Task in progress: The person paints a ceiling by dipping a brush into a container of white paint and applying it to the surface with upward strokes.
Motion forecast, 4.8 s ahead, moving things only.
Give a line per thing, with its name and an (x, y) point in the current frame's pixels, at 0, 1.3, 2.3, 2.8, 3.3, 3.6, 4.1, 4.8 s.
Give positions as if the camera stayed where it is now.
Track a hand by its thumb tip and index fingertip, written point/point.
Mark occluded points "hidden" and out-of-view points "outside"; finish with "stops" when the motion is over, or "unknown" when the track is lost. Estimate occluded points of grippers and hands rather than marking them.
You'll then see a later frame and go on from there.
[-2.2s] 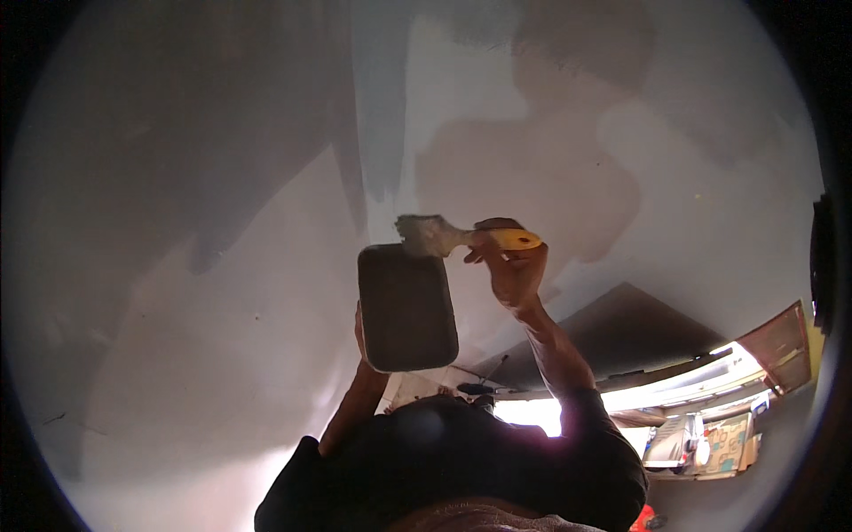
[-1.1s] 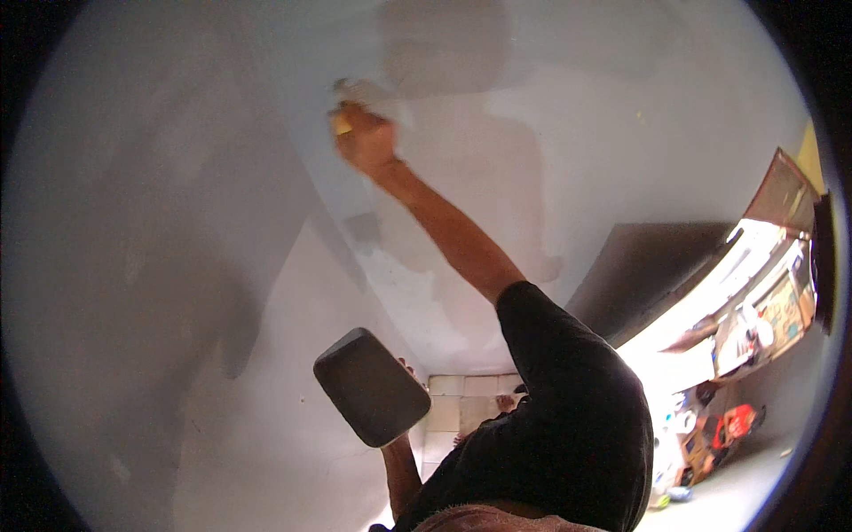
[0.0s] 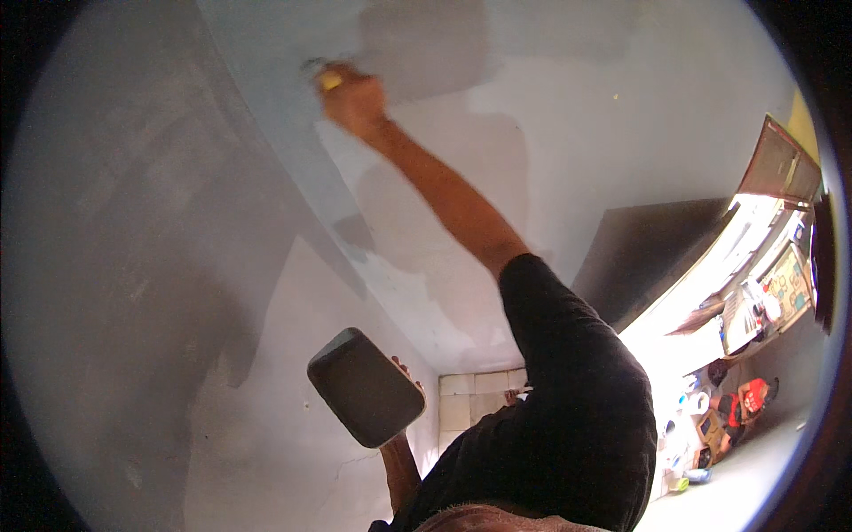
paintbrush with yellow handle: (324, 73) (464, 156) (403, 281) (410, 308) (416, 255) (427, 276) (480, 135) (584, 83)
right hand: (321, 87)/(324, 74) (475, 142)/(474, 141) (408, 288)/(405, 277) (411, 307)/(408, 299) (417, 255)/(416, 247) (425, 277)/(424, 269) (496, 130)/(490, 132) (575, 89)/(586, 82)

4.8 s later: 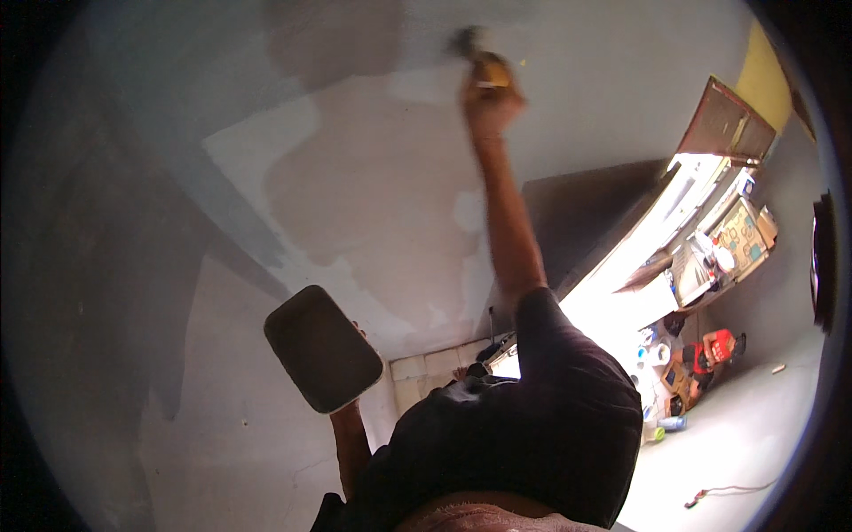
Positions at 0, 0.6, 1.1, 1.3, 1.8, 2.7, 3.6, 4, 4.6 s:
paintbrush with yellow handle: (482, 59) (560, 46) (304, 57) (471, 33) (319, 80) (404, 182) (299, 324) (301, 334) (293, 310)
rectangular paint container: hidden (313, 350) (306, 351) (308, 353) (317, 352) (339, 348) (344, 363) (334, 378) (338, 368)
right hand: (472, 67)/(484, 58) (564, 43)/(562, 43) (309, 68)/(316, 55) (476, 34)/(475, 36) (313, 97)/(315, 71) (422, 160)/(419, 152) (305, 323)/(297, 313) (299, 345)/(299, 330) (294, 315)/(295, 302)

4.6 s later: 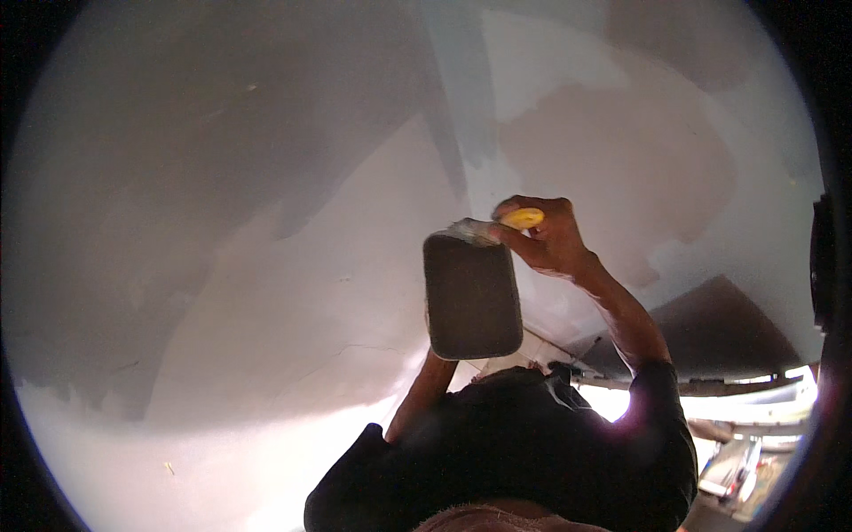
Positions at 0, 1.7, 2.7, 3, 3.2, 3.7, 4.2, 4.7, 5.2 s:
paintbrush with yellow handle: (494, 227) (471, 286) (498, 249) (554, 49) (610, 44) (666, 67) (629, 41) (479, 4) (769, 177)
rectangular paint container: (473, 294) (471, 282) (471, 284) (457, 287) (459, 282) (460, 288) (452, 292) (433, 303) (449, 298)
left hand: (431, 296)/(462, 282) (424, 283)/(448, 266) (423, 287)/(448, 269) (420, 291)/(447, 274) (423, 290)/(453, 275) (425, 292)/(460, 280) (419, 296)/(457, 282) (422, 293)/(462, 279) (432, 289)/(476, 277)
right hand: (492, 233)/(500, 222) (476, 288)/(476, 273) (518, 243)/(516, 230) (561, 56)/(563, 50) (618, 53)/(623, 46) (641, 70)/(656, 63) (624, 53)/(633, 45) (482, 20)/(486, 9) (765, 173)/(771, 176)

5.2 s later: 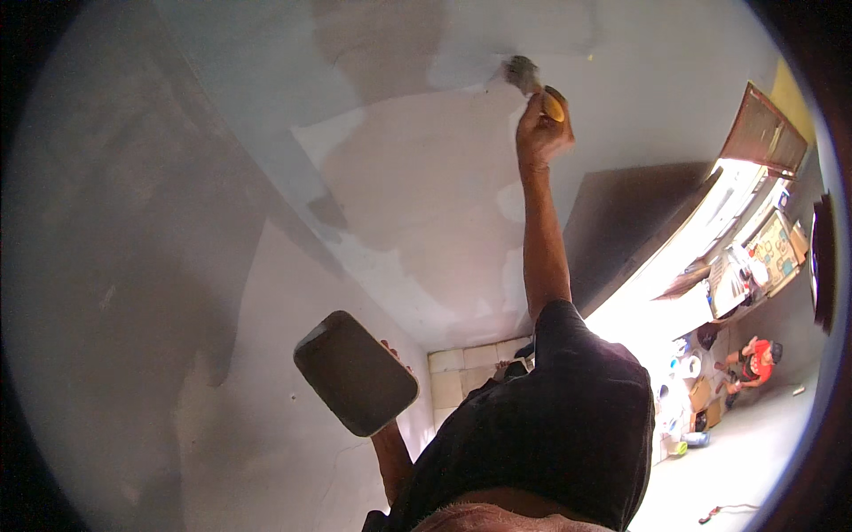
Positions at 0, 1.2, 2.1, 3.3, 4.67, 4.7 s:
paintbrush with yellow handle: (537, 89) (398, 121) (547, 94) (376, 290) (369, 267) (369, 266)
rectangular paint container: (355, 374) (349, 370) (358, 358) (391, 341) (390, 324) (390, 324)
left hand: (338, 376)/(364, 346) (339, 375)/(372, 343) (344, 363)/(383, 330) (351, 369)/(366, 333) (352, 344)/(366, 315) (351, 344)/(365, 314)
right hand: (531, 90)/(539, 86) (413, 124)/(415, 117) (557, 97)/(553, 97) (370, 290)/(370, 281) (372, 267)/(370, 256) (373, 267)/(371, 254)

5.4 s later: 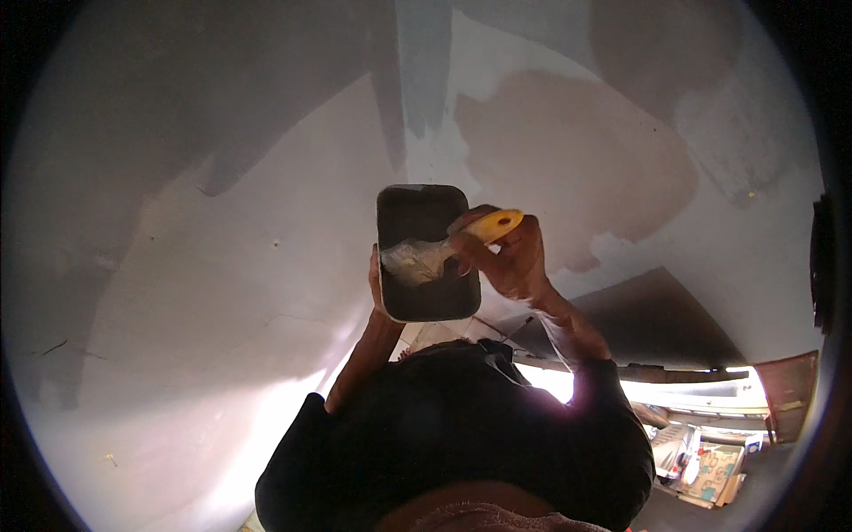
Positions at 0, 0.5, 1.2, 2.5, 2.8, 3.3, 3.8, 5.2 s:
paintbrush with yellow handle: (450, 246) (468, 193) (492, 141) (483, 47) (675, 200) (620, 132) (678, 185) (488, 207)
rectangular paint container: (427, 253) (418, 256) (412, 259) (352, 267) (364, 267) (362, 254) (382, 256) (411, 269)
left hand: (377, 246)/(415, 231) (372, 251)/(402, 234) (364, 257)/(392, 242) (346, 252)/(378, 245) (352, 251)/(385, 245) (370, 245)/(406, 244) (383, 247)/(420, 248) (371, 253)/(413, 243)
right hand: (455, 245)/(455, 232) (470, 201)/(475, 188) (506, 137)/(502, 132) (476, 65)/(486, 56) (666, 197)/(676, 201) (619, 145)/(630, 140) (668, 191)/(680, 192) (493, 196)/(493, 195)

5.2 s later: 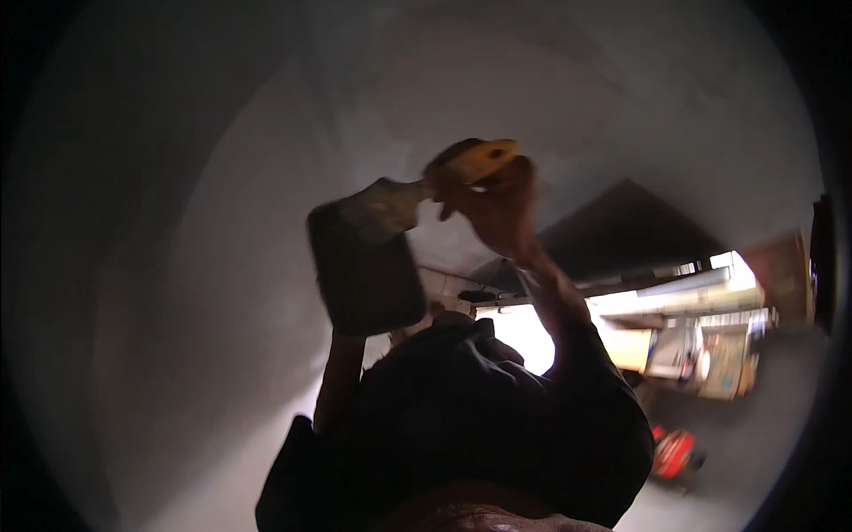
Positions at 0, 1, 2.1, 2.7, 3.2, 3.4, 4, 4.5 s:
paintbrush with yellow handle: (427, 188) (368, 161) (383, 171) (384, 161) (375, 224) (376, 187) (371, 193) (309, 152)
rectangular paint container: (366, 267) (362, 258) (366, 246) (367, 243) (359, 239) (358, 243) (352, 260) (322, 307)
left hand: (320, 264)/(359, 240) (312, 280)/(341, 243) (321, 269)/(340, 234) (319, 262)/(337, 229) (313, 267)/(330, 234) (311, 272)/(326, 238) (313, 290)/(323, 257) (289, 335)/(298, 298)
right hand: (430, 175)/(429, 172) (368, 174)/(372, 155) (387, 161)/(381, 159) (387, 169)/(385, 150) (379, 223)/(373, 204) (381, 189)/(373, 172) (378, 194)/(369, 181) (336, 135)/(324, 134)

